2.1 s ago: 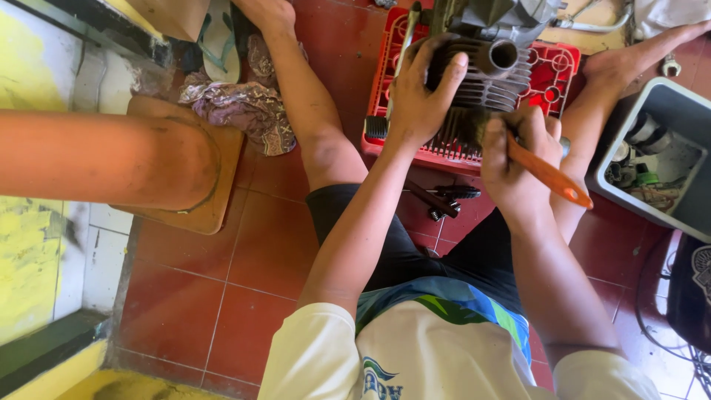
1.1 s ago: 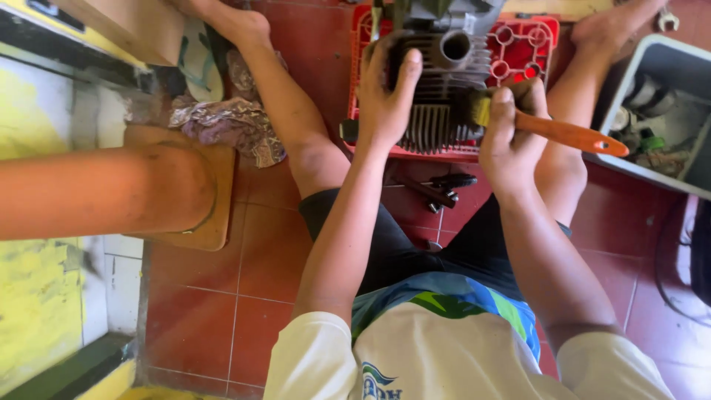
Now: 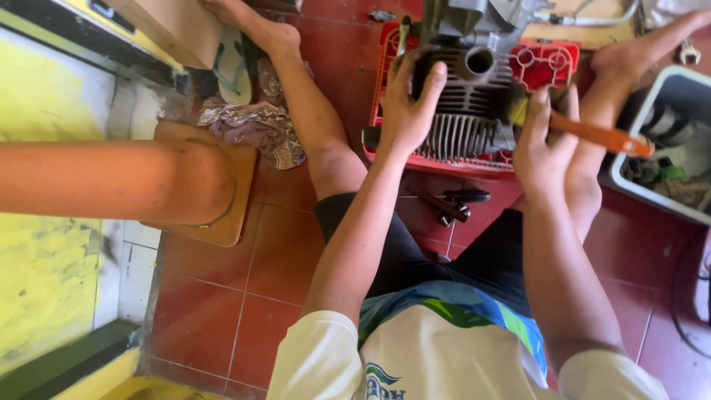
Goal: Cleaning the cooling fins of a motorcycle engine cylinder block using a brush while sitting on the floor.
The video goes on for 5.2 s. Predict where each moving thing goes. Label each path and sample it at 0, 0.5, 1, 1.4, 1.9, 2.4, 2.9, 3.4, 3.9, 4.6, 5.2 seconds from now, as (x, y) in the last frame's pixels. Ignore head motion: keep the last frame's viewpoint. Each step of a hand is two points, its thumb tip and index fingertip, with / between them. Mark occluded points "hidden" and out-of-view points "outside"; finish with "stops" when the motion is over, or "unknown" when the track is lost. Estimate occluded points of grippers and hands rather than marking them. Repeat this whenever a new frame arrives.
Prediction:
orange-handled paintbrush: (572, 127) (565, 137) (557, 148) (550, 161) (530, 164) (516, 180) (521, 186) (515, 150) (498, 146) (480, 177) (459, 185)
right hand: (542, 100)/(534, 100) (533, 116)/(527, 120) (525, 132)/(520, 137) (525, 141)/(522, 143) (514, 145)/(502, 147) (507, 157)/(495, 159) (503, 153)/(503, 147) (477, 118)/(487, 128) (466, 119)/(479, 115) (441, 152)/(454, 155) (437, 166)/(452, 168)

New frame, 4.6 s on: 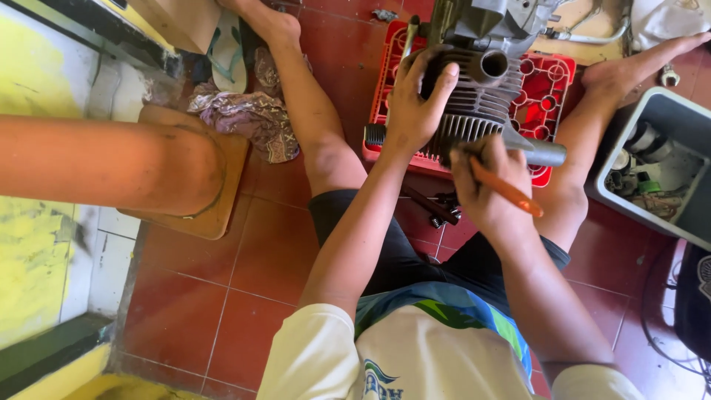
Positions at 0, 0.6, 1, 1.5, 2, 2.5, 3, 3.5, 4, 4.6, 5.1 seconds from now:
orange-handled paintbrush: (492, 181) (469, 188) (468, 207) (379, 180) (408, 153) (380, 144) (362, 127) (367, 149) (384, 176) (373, 131) (370, 156)
left hand: (455, 74)/(446, 52) (457, 75)/(446, 51) (481, 218)/(465, 171) (417, 168)/(409, 150) (443, 132)/(434, 120) (417, 132)/(413, 130) (389, 112)/(390, 111) (396, 135)/(395, 127) (413, 165)/(415, 158) (409, 118)/(406, 114) (396, 143)/(395, 137)
right hand: (455, 154)/(468, 158) (449, 167)/(464, 171) (452, 185)/(455, 169) (428, 191)/(432, 133) (506, 97)/(523, 69) (476, 45)/(507, 35) (435, 90)/(507, 9) (470, 139)/(500, 43) (466, 130)/(501, 37) (470, 126)/(503, 37) (474, 125)/(500, 42)

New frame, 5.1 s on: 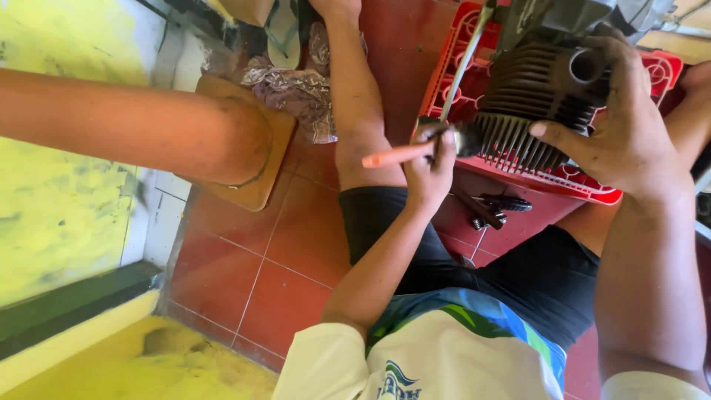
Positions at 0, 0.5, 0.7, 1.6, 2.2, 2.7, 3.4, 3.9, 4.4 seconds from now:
orange-handled paintbrush: (420, 150) (412, 166) (409, 108) (417, 177) (404, 157) (417, 181) (404, 181) (424, 174) (442, 96)
left hand: (449, 140)/(449, 133) (436, 163)/(438, 161) (437, 101)/(439, 95) (437, 166)/(439, 163) (423, 144)/(425, 139) (442, 170)/(441, 162) (427, 169)/(425, 156) (451, 164)/(446, 154) (471, 92)/(465, 88)
right hand: (542, 131)/(593, 42) (527, 126)/(565, 47) (519, 129)/(563, 41) (513, 126)/(554, 40) (513, 129)/(549, 46) (514, 121)/(555, 40) (502, 163)/(561, 56) (490, 159)/(559, 60) (494, 164)/(566, 60)

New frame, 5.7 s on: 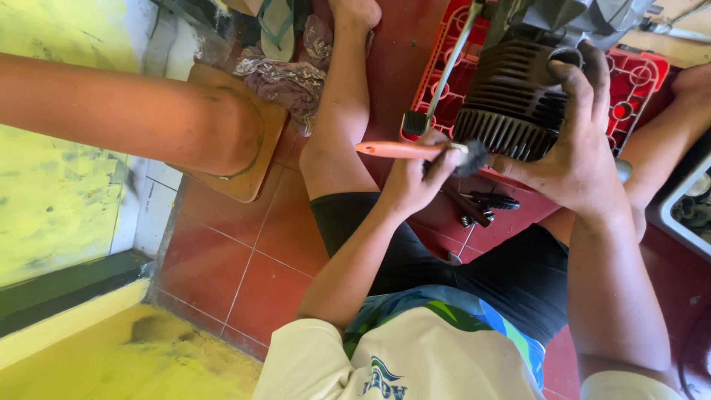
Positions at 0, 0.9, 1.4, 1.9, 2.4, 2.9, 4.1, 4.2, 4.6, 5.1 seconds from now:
orange-handled paintbrush: (422, 151) (462, 109) (501, 101) (437, 102) (410, 103) (402, 128) (409, 121) (406, 104) (430, 146) (410, 147)
left hand: (454, 152)/(454, 152) (497, 125)/(493, 129) (528, 123)/(517, 123) (472, 112)/(455, 132) (441, 109)/(432, 130) (432, 126)/(432, 136) (443, 124)/(444, 125) (443, 108)/(445, 104) (451, 164)/(446, 163) (450, 144)/(447, 144)
right hand: (491, 165)/(558, 65) (495, 167)/(560, 70) (507, 172)/(561, 68) (512, 175)/(563, 70) (506, 178)/(557, 80) (506, 175)/(562, 75) (515, 168)/(568, 71) stops

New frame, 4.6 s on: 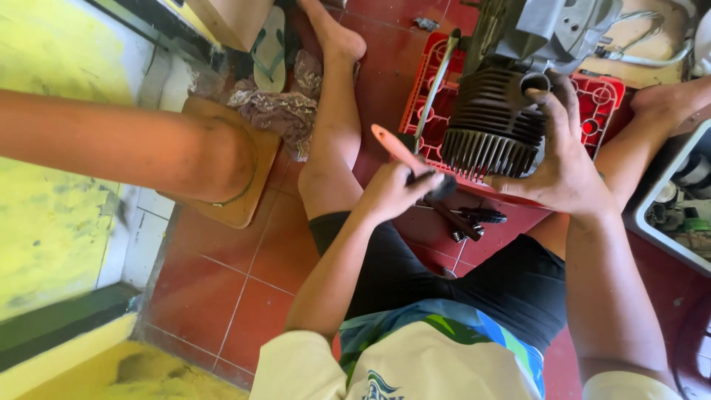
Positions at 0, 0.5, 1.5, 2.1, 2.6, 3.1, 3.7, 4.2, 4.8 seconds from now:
orange-handled paintbrush: (413, 162) (395, 163) (415, 184) (441, 181) (451, 158) (433, 150) (428, 142) (425, 123) (425, 108)
left hand: (434, 178)/(429, 177) (432, 159)/(429, 160) (450, 171)/(440, 174) (458, 184)/(447, 183) (465, 149)/(452, 157) (457, 139)/(449, 143) (462, 142)/(454, 148) (437, 121)/(428, 117) (463, 116)/(464, 121)

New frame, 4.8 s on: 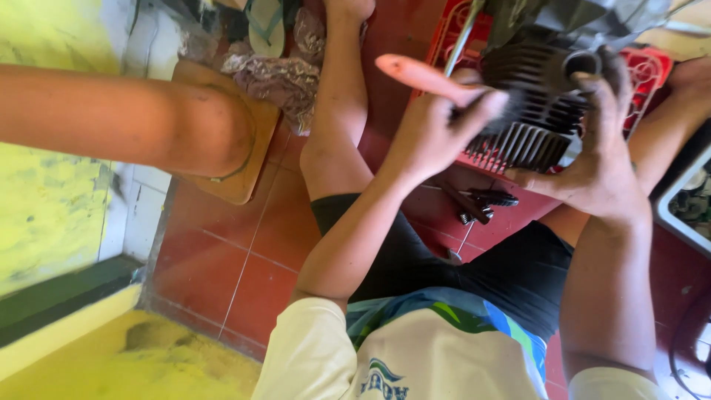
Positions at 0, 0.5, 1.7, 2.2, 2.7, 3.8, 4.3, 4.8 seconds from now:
orange-handled paintbrush: (450, 89) (448, 94) (432, 88) (477, 62) (411, 85) (433, 85) (410, 93) (428, 75)
left hand: (495, 101)/(493, 105) (493, 101)/(487, 101) (457, 101)/(441, 115) (525, 80)/(513, 88) (452, 84)/(446, 94) (480, 89)/(467, 106) (446, 90)/(441, 109) (454, 89)/(439, 104)
right hand: (515, 174)/(578, 74) (503, 174)/(567, 76) (512, 170)/(569, 72) (513, 166)/(574, 66) (509, 167)/(569, 69) (510, 163)/(565, 67) (512, 164)/(567, 66) (513, 162)/(573, 64)

